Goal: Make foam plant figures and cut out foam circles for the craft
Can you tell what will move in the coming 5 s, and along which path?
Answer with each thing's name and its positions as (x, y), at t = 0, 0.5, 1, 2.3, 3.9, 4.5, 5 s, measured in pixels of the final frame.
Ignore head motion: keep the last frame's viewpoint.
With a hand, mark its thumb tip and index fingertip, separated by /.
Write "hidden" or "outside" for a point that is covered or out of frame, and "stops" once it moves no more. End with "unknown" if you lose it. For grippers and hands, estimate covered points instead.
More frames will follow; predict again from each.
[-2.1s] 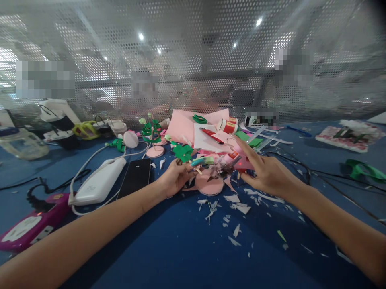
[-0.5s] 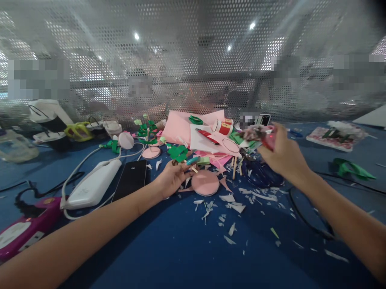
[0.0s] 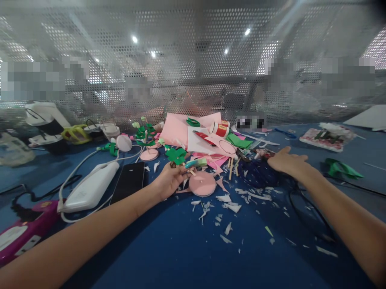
pink hot glue gun: (270, 157) (263, 157) (280, 162) stops
green foam plant figure: (178, 157) (176, 157) (177, 158) (198, 162) (202, 163) stops
left hand: (188, 167)/(187, 150) (188, 168)/(186, 152) (190, 170)/(188, 158) (201, 174)/(201, 158) (203, 178)/(201, 159) stops
right hand: (262, 153)/(285, 145) (258, 153)/(272, 140) (236, 164)/(230, 150) (207, 201)/(209, 157) (207, 201)/(204, 161) (208, 202)/(201, 168) (204, 202)/(202, 168)

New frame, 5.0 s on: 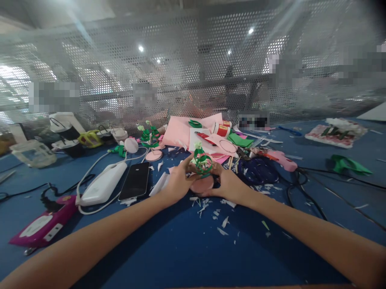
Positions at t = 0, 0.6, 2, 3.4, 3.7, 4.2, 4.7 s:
left hand: (199, 175)/(200, 158) (197, 176)/(198, 160) (193, 174)/(199, 176) (194, 175)/(200, 176) (195, 175)/(201, 174) (197, 174)/(200, 166) (197, 174)/(200, 164)
right hand: (201, 196)/(200, 165) (201, 200)/(204, 165) (202, 196)/(204, 166) (201, 196)/(203, 169) (201, 196)/(200, 174) (200, 197)/(203, 168) (201, 195)/(201, 165)

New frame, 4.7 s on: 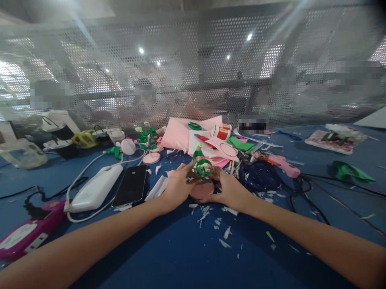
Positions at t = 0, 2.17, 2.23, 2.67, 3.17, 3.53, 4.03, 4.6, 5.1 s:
right hand: (202, 202)/(202, 169) (262, 139)/(230, 178) (257, 141)/(228, 173) unknown

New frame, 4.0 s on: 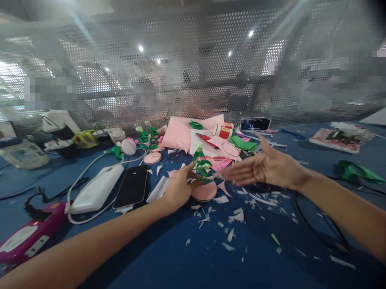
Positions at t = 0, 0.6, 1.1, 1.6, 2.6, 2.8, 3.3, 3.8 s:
right hand: (259, 142)/(234, 174) (262, 141)/(233, 175) (262, 139)/(230, 168) (258, 140)/(230, 171) (259, 142)/(229, 168) (260, 143)/(232, 171) (255, 147)/(236, 189) (261, 144)/(237, 181)

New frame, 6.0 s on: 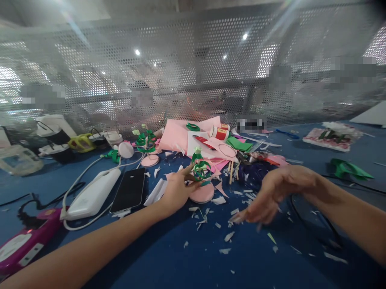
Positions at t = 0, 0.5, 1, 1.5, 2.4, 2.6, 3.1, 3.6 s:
green foam plant figure: (200, 168) (200, 168) (200, 168) (201, 168) (190, 161) (187, 158) (180, 124) (186, 119)
round pink foam base: (202, 193) (202, 192) (202, 192) (202, 192) (195, 193) (193, 189) (187, 157) (192, 148)
left hand: (202, 182)/(200, 175) (202, 182)/(201, 172) (201, 182)/(201, 173) (200, 182)/(199, 173) (195, 179)/(192, 168) (194, 176)/(191, 164) (189, 143)/(184, 130) (196, 139)/(190, 129)

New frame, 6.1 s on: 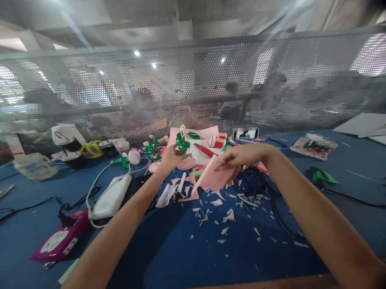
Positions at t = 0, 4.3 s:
green foam plant figure: (182, 142) (204, 170)
round pink foam base: (185, 163) (207, 189)
left hand: (187, 156)/(186, 149) (209, 181)/(207, 173)

